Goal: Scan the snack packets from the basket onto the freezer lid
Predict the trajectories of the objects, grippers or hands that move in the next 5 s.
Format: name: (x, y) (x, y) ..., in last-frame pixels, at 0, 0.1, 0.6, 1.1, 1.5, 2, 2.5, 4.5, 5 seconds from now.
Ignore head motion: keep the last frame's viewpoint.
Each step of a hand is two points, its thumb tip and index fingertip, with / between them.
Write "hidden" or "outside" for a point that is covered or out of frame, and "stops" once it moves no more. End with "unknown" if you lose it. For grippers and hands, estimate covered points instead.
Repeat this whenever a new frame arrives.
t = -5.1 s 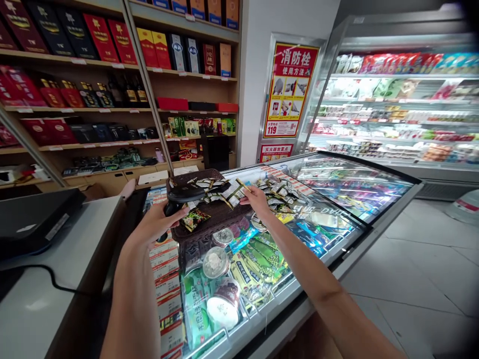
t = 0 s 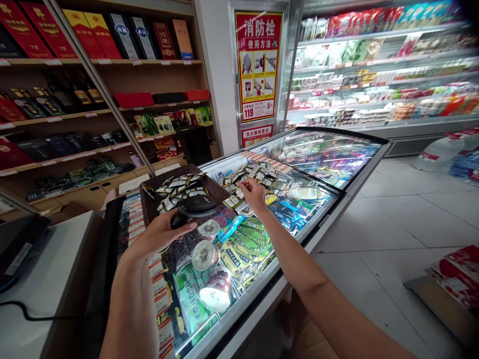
black handheld barcode scanner: (195, 208) (195, 208) (193, 206) (196, 206) (189, 204) (157, 209) (123, 215) (170, 198) (126, 209)
black and gold snack packet: (236, 199) (236, 199) (239, 193) (239, 193) (242, 188) hidden hidden hidden hidden
black and gold snack packet: hidden hidden hidden hidden hidden (165, 213) (165, 212) (249, 181) hidden
right hand: (237, 182)/(241, 187) (236, 183)/(240, 188) (244, 179)/(243, 182) (244, 179)/(243, 180) (250, 181)/(250, 182) (205, 194)/(205, 196) (159, 206)/(167, 204) (248, 181)/(258, 174) (196, 187)/(197, 185)

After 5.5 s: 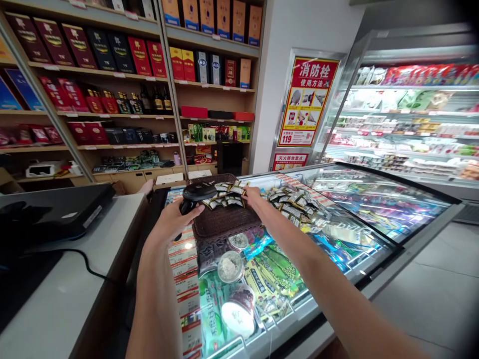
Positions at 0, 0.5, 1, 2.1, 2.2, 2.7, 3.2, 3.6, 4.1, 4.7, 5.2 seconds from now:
black handheld barcode scanner: (195, 194) (227, 198) (240, 200) (228, 196) (222, 193) (211, 193) (200, 193) (232, 197) (245, 202) (243, 197) (217, 196)
black and gold snack packet: (237, 189) (268, 201) (278, 201) (288, 200) (288, 200) hidden hidden hidden hidden hidden hidden
black and gold snack packet: hidden hidden hidden hidden hidden (223, 189) (248, 196) (273, 202) (274, 206) (291, 199) (277, 197)
left hand: (207, 206)/(197, 210) (239, 213)/(226, 212) (249, 217)/(236, 216) (241, 212)/(225, 211) (237, 211)/(222, 211) unknown
right hand: (241, 187)/(245, 186) (278, 200)/(281, 201) (284, 201)/(288, 200) (291, 205)/(297, 201) (289, 205)/(296, 199) (225, 189)/(228, 189) unknown

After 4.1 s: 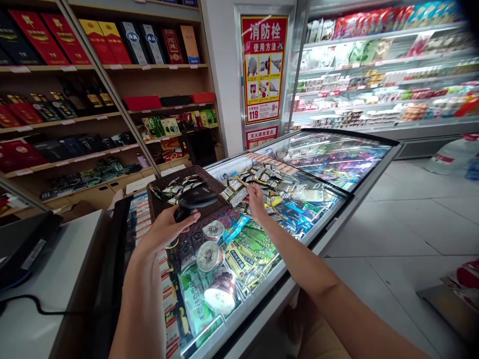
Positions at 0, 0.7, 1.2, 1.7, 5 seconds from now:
black handheld barcode scanner: (193, 200) (187, 197) (161, 202) (137, 206) (150, 208)
black and gold snack packet: (235, 192) (252, 181) (238, 182) hidden hidden
right hand: (247, 187)/(249, 191) (264, 183)/(262, 186) (241, 187)/(243, 178) (180, 196)/(184, 194) (197, 191)/(199, 187)

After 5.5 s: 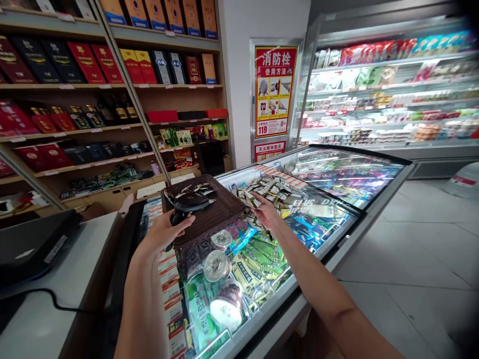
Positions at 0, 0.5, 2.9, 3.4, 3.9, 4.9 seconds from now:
black handheld barcode scanner: (187, 204) (206, 206) (167, 210) (197, 205) (203, 206) (179, 206)
black and gold snack packet: (251, 200) (243, 207) hidden hidden hidden hidden
black and gold snack packet: hidden hidden (207, 198) (234, 201) (236, 202) (253, 196)
left hand: (200, 219)/(191, 222) (216, 221)/(207, 223) (180, 219)/(172, 222) (207, 221)/(200, 221) (214, 221)/(205, 222) (196, 218)/(185, 220)
right hand: (253, 208)/(251, 195) (247, 206)/(248, 196) (215, 183)/(211, 183) (252, 198)/(245, 195) (253, 198)/(246, 196) (263, 191)/(258, 189)

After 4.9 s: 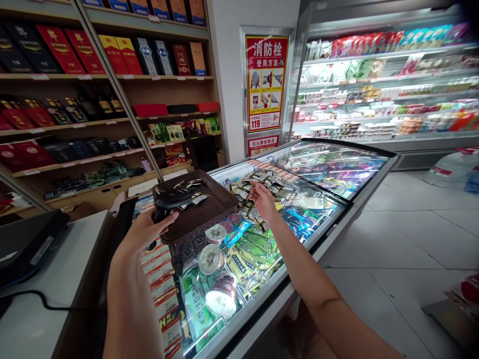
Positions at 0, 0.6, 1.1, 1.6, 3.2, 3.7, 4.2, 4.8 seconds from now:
black handheld barcode scanner: (170, 202) (143, 209) (153, 206) (181, 202) (158, 208) (142, 214) (165, 211) (194, 207)
black and gold snack packet: hidden hidden (192, 201) (233, 201) hidden hidden hidden hidden
black and gold snack packet: hidden hidden hidden hidden (183, 206) (174, 207) (179, 204) (234, 203)
left hand: (187, 214)/(177, 216) (157, 218)/(149, 225) (168, 218)/(160, 221) (193, 217)/(187, 218) (172, 219)/(162, 223) (154, 225)/(146, 229) unknown

